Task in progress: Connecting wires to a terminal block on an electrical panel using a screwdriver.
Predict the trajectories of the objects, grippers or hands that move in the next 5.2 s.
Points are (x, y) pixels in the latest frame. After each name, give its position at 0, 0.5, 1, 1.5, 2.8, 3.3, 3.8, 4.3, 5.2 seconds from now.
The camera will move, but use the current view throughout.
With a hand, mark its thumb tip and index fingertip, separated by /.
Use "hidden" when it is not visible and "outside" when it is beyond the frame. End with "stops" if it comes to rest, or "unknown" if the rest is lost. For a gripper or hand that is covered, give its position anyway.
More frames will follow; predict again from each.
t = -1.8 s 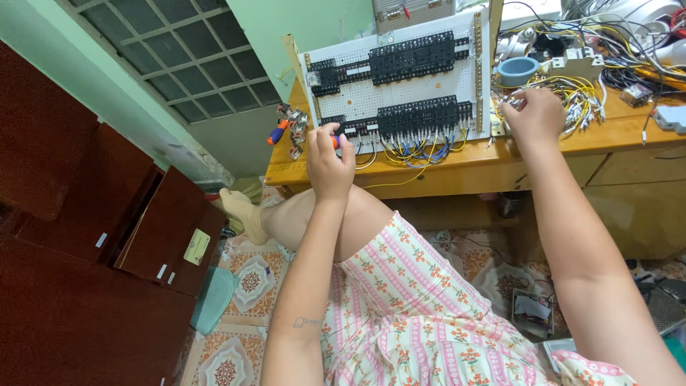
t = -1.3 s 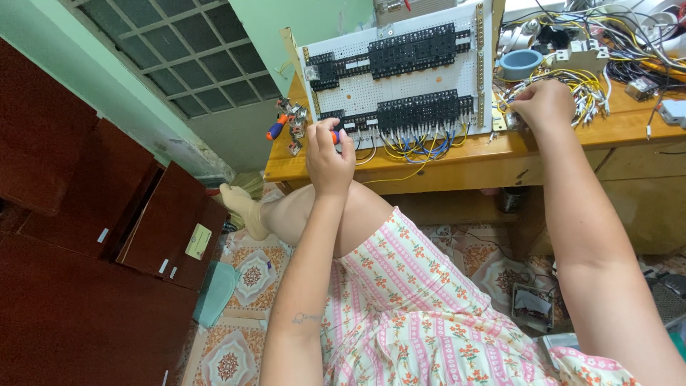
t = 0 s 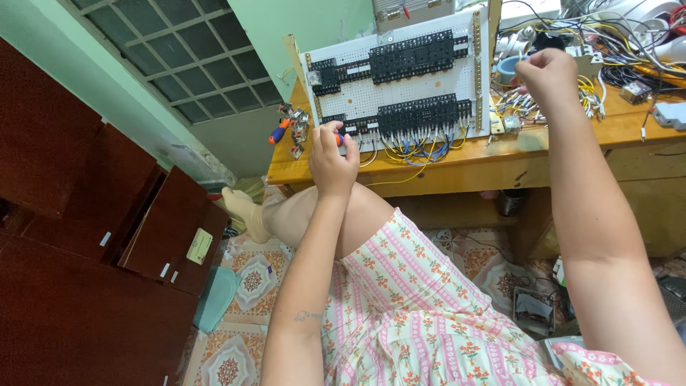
blue and orange screwdriver: (339, 138) (339, 136) (323, 141) (305, 148) (318, 141) (319, 146) stops
short white jumper wire: (520, 64) (510, 60) (440, 164) (348, 149) (341, 148) (342, 149) stops
left hand: (345, 138)/(339, 124) (346, 136)/(339, 122) (329, 136)/(324, 126) (309, 144)/(299, 138) (322, 143)/(304, 119) (321, 143)/(305, 128) (326, 140)/(308, 128) (323, 141)/(314, 132) (325, 148)/(307, 123)
right hand: (519, 70)/(522, 68) (511, 65)/(513, 66) (445, 175)/(445, 172) (353, 160)/(351, 153) (345, 152)/(349, 155) (344, 152)/(348, 155) (343, 154)/(347, 156) (343, 152)/(348, 153) (343, 149)/(347, 149)

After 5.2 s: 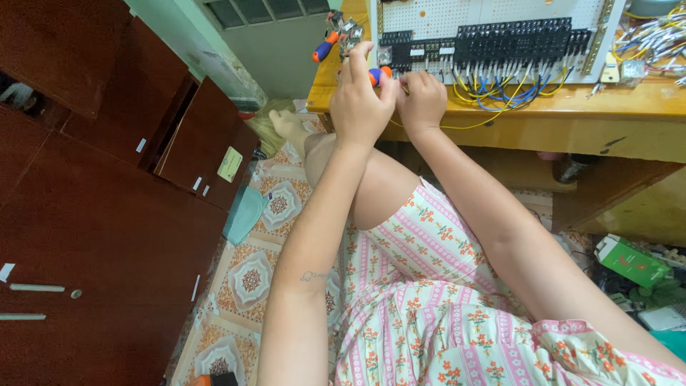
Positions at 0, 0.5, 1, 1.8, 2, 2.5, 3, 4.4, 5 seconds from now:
blue and orange screwdriver: (377, 76) (382, 70) (383, 75) (385, 74) (382, 73) (387, 73) (384, 75) (413, 63) (419, 59)
short white jumper wire: (403, 86) (401, 82) (403, 86) (403, 84) (403, 83) (403, 84) (401, 84) (423, 73) (425, 71)
left hand: (383, 79)/(367, 42) (386, 78)/(380, 41) (387, 70)/(374, 43) (388, 85)/(381, 36) (379, 71)/(370, 38) (390, 84)/(387, 38) (382, 69)/(378, 33) (419, 68)/(412, 50) (421, 82)/(423, 57)
right hand: (398, 84)/(404, 84) (398, 83)/(401, 83) (399, 85)/(404, 85) (402, 84)/(406, 83) (402, 81)/(405, 83) (401, 82)/(404, 82) (397, 83)/(403, 84) (425, 75)/(426, 74) (423, 74)/(424, 71)

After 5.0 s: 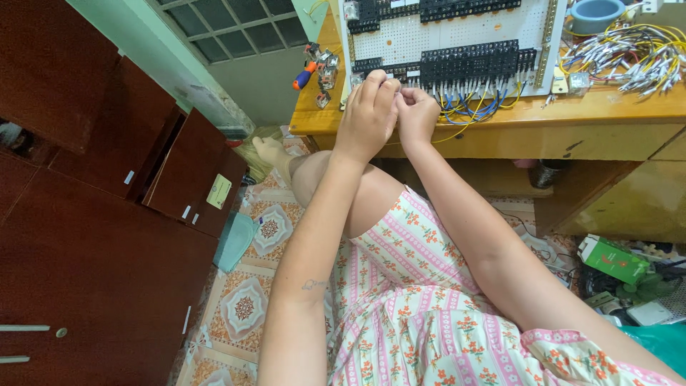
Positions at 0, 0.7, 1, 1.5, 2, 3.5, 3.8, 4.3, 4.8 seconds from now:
blue and orange screwdriver: (392, 84) (398, 79) (394, 82) (387, 78) (379, 74) (372, 82) (379, 84) (375, 85) (371, 88)
left hand: (395, 104)/(395, 81) (396, 72)/(394, 44) (401, 82)/(393, 44) (392, 82)/(382, 48) (383, 73)/(375, 58) (379, 80)/(360, 53) (385, 76)/(367, 54) (383, 87)/(365, 52) (382, 84)/(362, 60)
right hand: (398, 96)/(400, 94) (400, 93)/(404, 114) (407, 91)/(399, 101) (397, 95)/(400, 103) (391, 97)/(394, 99) (392, 94)/(395, 97) (393, 89)/(397, 93) stops

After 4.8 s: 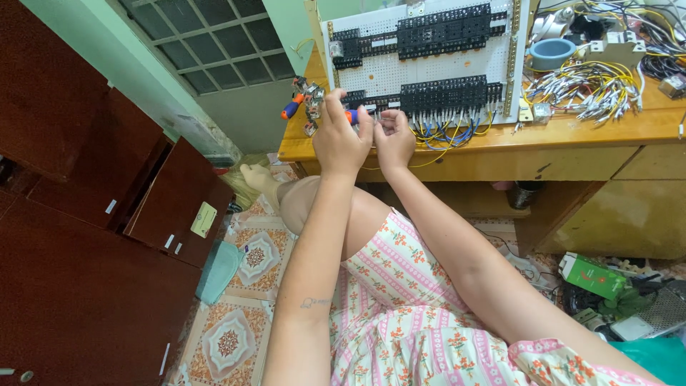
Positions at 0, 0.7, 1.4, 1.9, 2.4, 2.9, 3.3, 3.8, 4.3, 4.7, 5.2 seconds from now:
short white jumper wire: hidden hidden hidden hidden hidden hidden hidden hidden hidden (557, 92) (557, 49)
left hand: (363, 112)/(343, 91) (355, 116)/(346, 72) (362, 112)/(359, 86) (348, 110)/(347, 92) (343, 108)/(338, 92) stops
right hand: (376, 125)/(382, 117) (377, 127)/(381, 117) (374, 125)/(381, 118) (374, 127)/(381, 120) (374, 136)/(376, 127) (461, 168)/(463, 166) (585, 102)/(591, 93) (542, 111)/(551, 95) (539, 109)/(552, 100) (547, 96)/(556, 92) (571, 33)/(572, 30)

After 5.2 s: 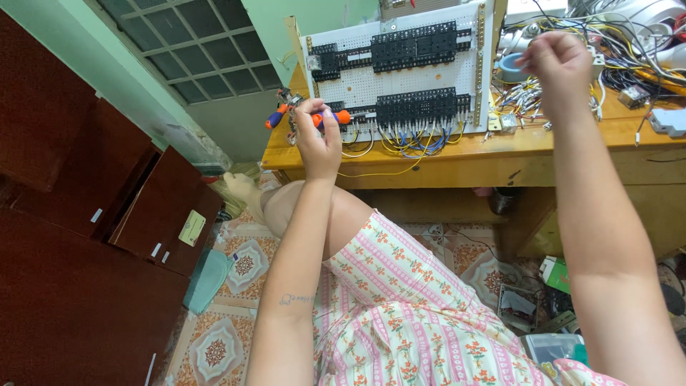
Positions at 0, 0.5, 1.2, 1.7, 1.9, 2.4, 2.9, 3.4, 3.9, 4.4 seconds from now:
blue and orange screwdriver: (331, 119) (350, 128) (376, 140) (372, 137) (374, 140) (358, 137) (345, 135) hidden hidden hidden
short white jumper wire: (522, 59) hidden hidden (381, 115) (379, 113) (362, 130) (367, 144) hidden hidden hidden
short white jumper wire: hidden hidden (517, 118) (534, 60) (488, 95) (367, 142) (372, 146) hidden hidden hidden
left hand: (327, 115)/(321, 101) (380, 123)/(381, 116) (379, 122)/(380, 113) (375, 120)/(375, 113) (375, 121)/(376, 113) (349, 133)/(359, 127) (358, 148)/(357, 143) (387, 156)/(384, 158) (385, 151)/(388, 157) (387, 150)/(398, 155)
right hand: (533, 45)/(535, 41) (421, 100)/(426, 100) (513, 122)/(525, 115) (549, 61)/(541, 68) (502, 75)/(503, 75) (370, 143)/(369, 144) (373, 148)/(377, 148) (397, 160)/(400, 157) (398, 154)/(400, 151) (399, 152)/(397, 148)

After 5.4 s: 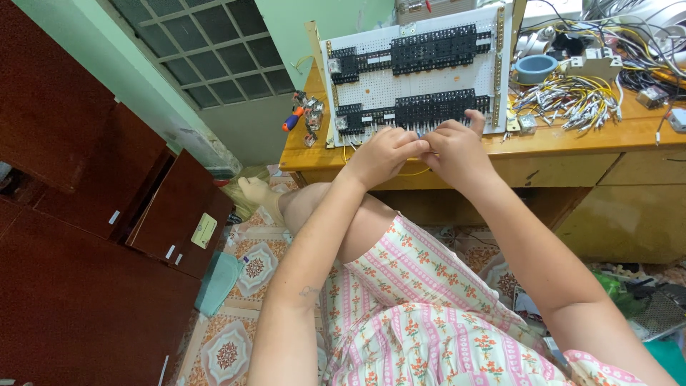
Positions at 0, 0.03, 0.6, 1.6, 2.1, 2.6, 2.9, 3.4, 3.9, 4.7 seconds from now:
blue and orange screwdriver: hidden hidden (346, 156) (327, 137) (328, 140) (326, 141) (330, 141) stops
short white jumper wire: (423, 143) (424, 143) (382, 164) (348, 148) (346, 146) (352, 145) stops
left hand: (412, 150)/(426, 148) (412, 149)/(426, 148) (329, 123)/(338, 107) (330, 132)/(326, 124) (332, 137)/(327, 122) (334, 138)/(329, 130) (337, 139)/(334, 133) (348, 143)/(337, 129) (338, 145)/(327, 121) (339, 146)/(326, 120)
right hand: (421, 149)/(426, 145) (421, 148)/(425, 144) (382, 166)/(384, 164) (349, 151)/(351, 150) (346, 150)/(347, 150) (353, 150)/(357, 152) stops

